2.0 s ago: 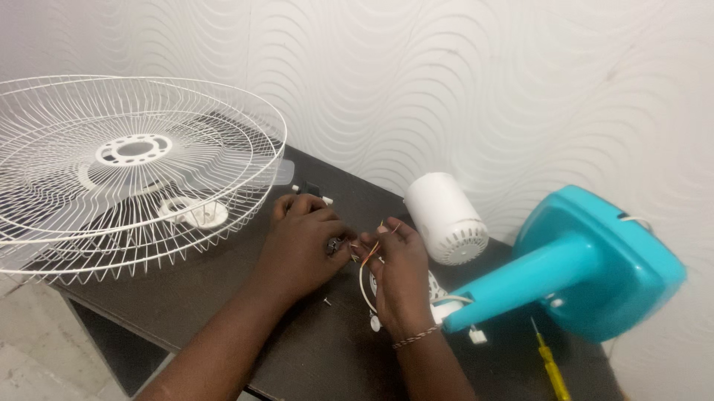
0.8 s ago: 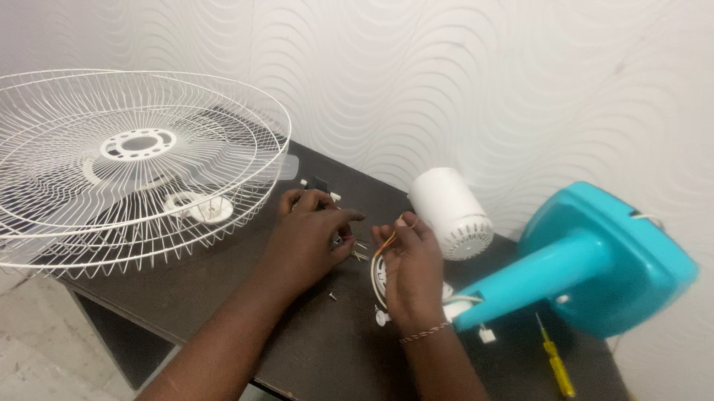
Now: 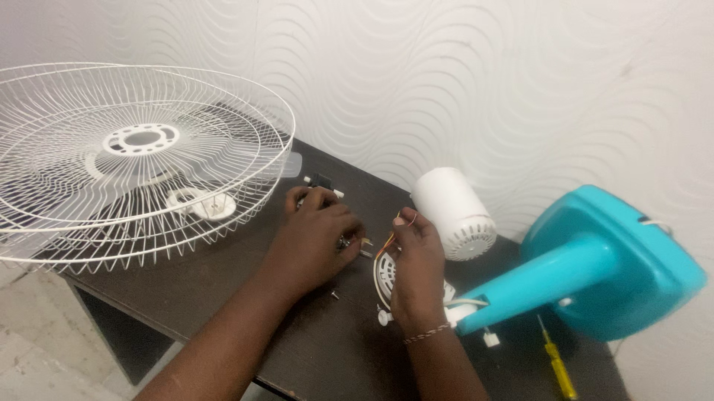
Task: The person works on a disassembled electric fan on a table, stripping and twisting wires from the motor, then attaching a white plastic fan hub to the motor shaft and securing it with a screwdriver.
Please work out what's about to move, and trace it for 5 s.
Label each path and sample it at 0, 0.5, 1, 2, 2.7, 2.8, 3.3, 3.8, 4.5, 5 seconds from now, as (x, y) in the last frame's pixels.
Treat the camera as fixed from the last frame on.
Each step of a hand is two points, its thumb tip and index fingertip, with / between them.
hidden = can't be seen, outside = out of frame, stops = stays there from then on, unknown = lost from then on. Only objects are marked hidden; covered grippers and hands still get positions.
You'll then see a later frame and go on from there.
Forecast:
white cable with red and yellow wires: (380, 253) (368, 252) (367, 253) (361, 254) (361, 254) (362, 254) (360, 254) (360, 253) (362, 254) (356, 256)
left hand: (360, 246)/(359, 234) (358, 217)/(353, 212) (359, 218)/(357, 215) (359, 221)/(357, 218) (362, 223)/(355, 216) (361, 223)/(356, 216) (359, 228)/(351, 222) (358, 224)/(350, 217) (358, 227)/(357, 216) (355, 232)/(349, 200)
right hand: (400, 220)/(404, 212) (371, 221)/(387, 206) (366, 223)/(385, 207) (360, 227)/(386, 219) (360, 226)/(380, 219) (361, 226)/(381, 221) (361, 227)/(378, 214) (360, 226)/(380, 208) (383, 229)/(386, 214) (358, 232)/(362, 231)

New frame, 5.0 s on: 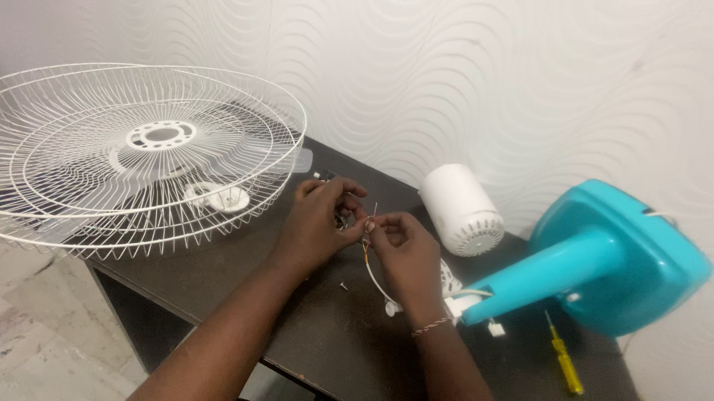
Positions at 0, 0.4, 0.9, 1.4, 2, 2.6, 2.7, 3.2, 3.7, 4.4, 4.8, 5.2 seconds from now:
left hand: (366, 226)/(361, 195) (365, 224)/(361, 195) (366, 230)/(366, 213) (366, 225)/(366, 212) (366, 227)/(364, 210) (367, 217)/(366, 204) (365, 217)/(364, 207) (367, 223)/(363, 213) stops
right hand: (369, 226)/(372, 225) (372, 229)/(380, 221) (387, 218)/(385, 213) (394, 216)/(390, 210) (390, 218)/(385, 211) (395, 215)/(390, 208) (396, 214)/(391, 208) (390, 217)/(395, 211) (378, 219)/(371, 226) (366, 222)/(382, 219) (384, 218)/(376, 229) (381, 220)/(373, 229)

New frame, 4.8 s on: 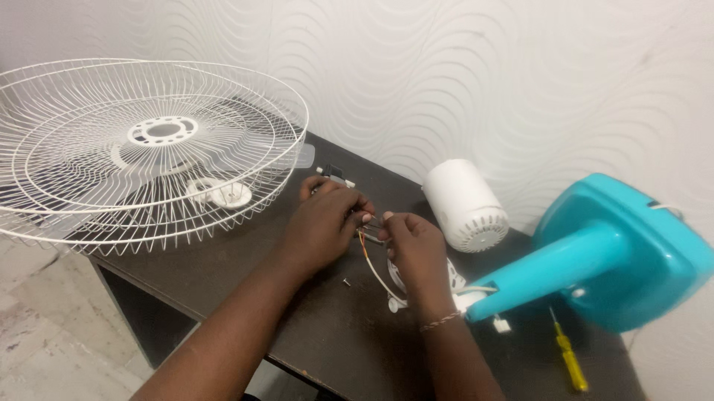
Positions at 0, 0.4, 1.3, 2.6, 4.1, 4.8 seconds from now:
left hand: (369, 216)/(367, 213) (365, 215)/(366, 212) (367, 214)/(365, 213) (363, 208)/(362, 205) (365, 210)/(362, 195) (363, 221)/(366, 204)
right hand: (388, 217)/(380, 228) (385, 218)/(377, 228) (385, 217)/(387, 209) (375, 225)/(390, 195) (389, 227)/(401, 205) (367, 235)/(380, 212)

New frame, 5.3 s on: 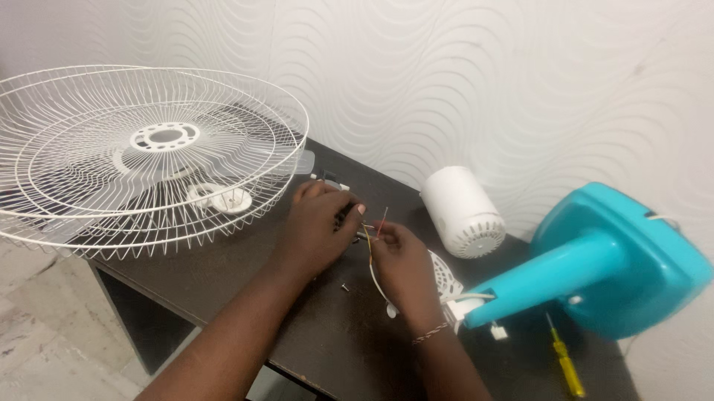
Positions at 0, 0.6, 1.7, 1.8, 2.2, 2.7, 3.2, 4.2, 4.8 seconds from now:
left hand: (360, 210)/(356, 207) (370, 236)/(369, 219) (364, 219)/(369, 200) (363, 217)/(368, 206) (357, 221)/(360, 215) (368, 229)/(365, 213) (367, 222)/(363, 215) (371, 226)/(366, 219) (366, 221)/(362, 215)
right hand: (372, 237)/(376, 225) (371, 242)/(372, 232) (378, 234)/(367, 233) (376, 233)/(366, 234) (365, 238)/(365, 221) (371, 227)/(370, 221) (380, 220)/(382, 205) (368, 235)/(373, 233) (380, 222)/(377, 220)

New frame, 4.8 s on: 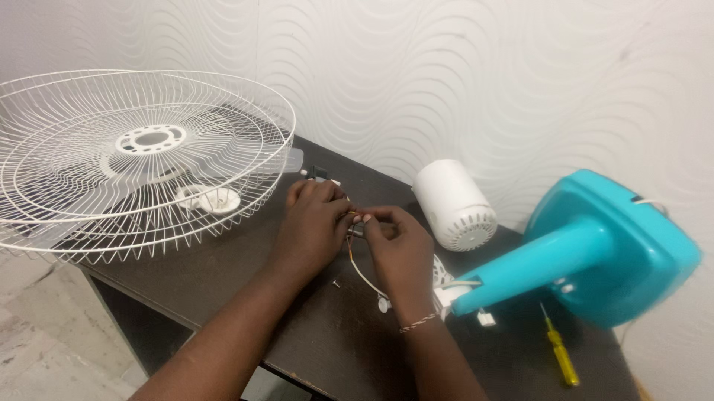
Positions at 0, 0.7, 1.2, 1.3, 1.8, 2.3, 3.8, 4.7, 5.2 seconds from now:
right hand: (368, 218)/(366, 216) (363, 220)/(371, 214) (367, 228)/(382, 215) (368, 227)/(382, 215) (364, 226)/(382, 202) (362, 229)/(374, 193) (366, 225)/(387, 208) (372, 225)/(390, 201) (369, 226)/(372, 210)

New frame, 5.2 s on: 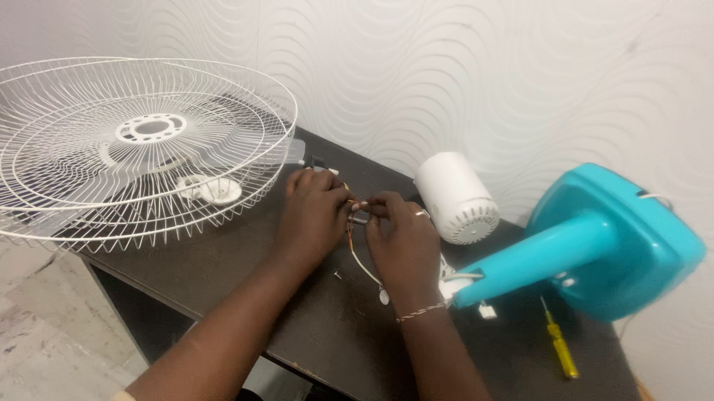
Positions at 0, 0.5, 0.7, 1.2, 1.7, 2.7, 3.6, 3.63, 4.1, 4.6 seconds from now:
right hand: (372, 217)/(375, 200) (376, 205)/(389, 194) (374, 201)/(387, 195) (360, 212)/(402, 173) (379, 203)/(403, 188) (363, 204)/(390, 179) (362, 211)/(376, 186) (364, 211)/(377, 186) (375, 213)/(387, 180) (370, 213)/(385, 177)

